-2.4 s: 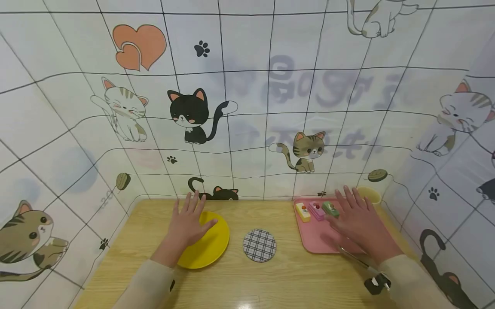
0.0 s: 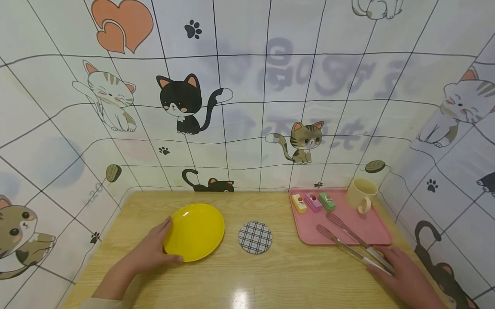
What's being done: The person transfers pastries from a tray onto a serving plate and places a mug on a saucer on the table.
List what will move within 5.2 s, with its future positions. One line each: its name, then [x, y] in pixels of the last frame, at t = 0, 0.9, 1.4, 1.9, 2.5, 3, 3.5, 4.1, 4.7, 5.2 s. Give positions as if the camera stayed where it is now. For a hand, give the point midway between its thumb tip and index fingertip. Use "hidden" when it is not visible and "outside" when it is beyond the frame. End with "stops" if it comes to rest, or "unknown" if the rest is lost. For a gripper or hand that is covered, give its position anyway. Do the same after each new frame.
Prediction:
metal tongs: [360, 247] [362, 244] [357, 235] [340, 230] [332, 228] [331, 229] [330, 228] [325, 224] [298, 221] [268, 220]
yellow and white cake slice: [299, 203] [299, 203] [299, 203] [299, 203] [299, 203] [300, 202] [299, 202] [293, 197] [265, 198] [235, 204]
right hand: [372, 256] [374, 259] [369, 252] [353, 246] [345, 244] [343, 243] [343, 243] [339, 238] [315, 236] [287, 234]

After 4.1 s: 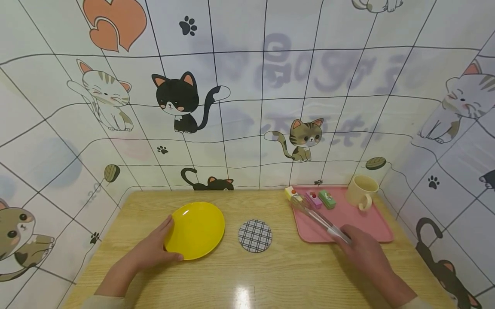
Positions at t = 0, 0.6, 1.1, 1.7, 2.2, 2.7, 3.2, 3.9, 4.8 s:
metal tongs: [325, 224] [297, 220] [267, 219] [242, 224] [236, 223] [236, 223] [241, 223] [294, 218] [340, 221]
yellow and white cake slice: [293, 196] [264, 197] [234, 203] [209, 212] [203, 212] stops
right hand: [339, 237] [315, 235] [286, 233] [259, 234] [252, 232] [250, 231] [258, 231] [309, 230] [352, 236]

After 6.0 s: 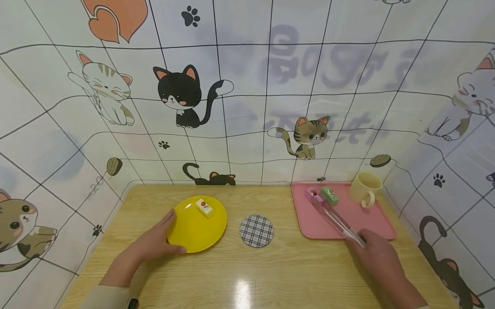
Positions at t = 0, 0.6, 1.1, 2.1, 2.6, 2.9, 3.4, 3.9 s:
metal tongs: [343, 225] [339, 223] [324, 221] [286, 218] [264, 220] [251, 221] [235, 224] [224, 227]
pink cake slice: [315, 197] [311, 194] [294, 193] [254, 196] [230, 200] [218, 205] [202, 210] [191, 213]
right hand: [356, 240] [353, 239] [338, 237] [303, 231] [281, 232] [271, 234] [255, 237] [243, 237]

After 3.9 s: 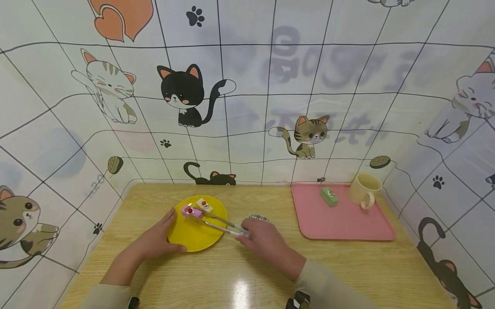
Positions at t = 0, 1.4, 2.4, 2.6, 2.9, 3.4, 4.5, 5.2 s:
metal tongs: [225, 226] [224, 224] [270, 215] [288, 213] [315, 213] [347, 215] [353, 220] [353, 217]
right hand: [243, 237] [238, 233] [287, 227] [304, 225] [329, 225] [356, 226] [365, 233] [366, 233]

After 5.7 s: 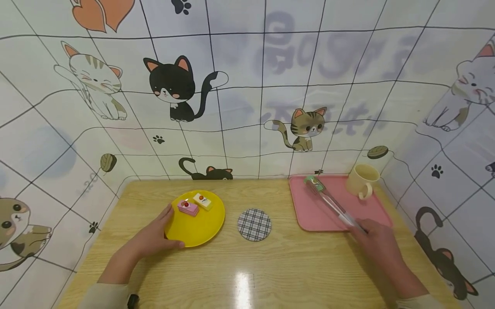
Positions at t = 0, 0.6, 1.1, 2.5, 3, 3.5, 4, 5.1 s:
metal tongs: [340, 211] [311, 216] [286, 220] [235, 225] [228, 224] [224, 225] [224, 223] [246, 214]
green cake slice: [316, 184] [283, 195] [252, 203] [201, 221] [194, 222] [190, 223] stops
right hand: [355, 225] [327, 228] [301, 228] [254, 229] [245, 229] [242, 229] [242, 230] [266, 224]

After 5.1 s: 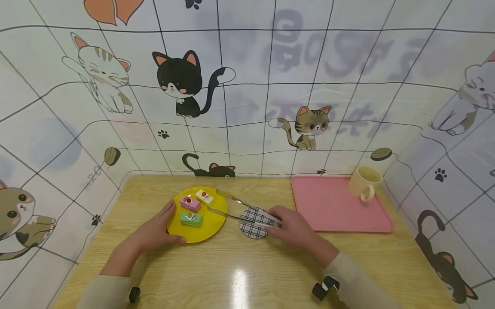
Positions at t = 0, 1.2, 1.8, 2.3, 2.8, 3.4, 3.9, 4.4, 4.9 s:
metal tongs: [248, 213] [316, 222] [346, 228] [354, 234] [358, 235] stops
right hand: [268, 223] [333, 235] [360, 243] [370, 247] [375, 250] [374, 251] [371, 240] [374, 217] [378, 198]

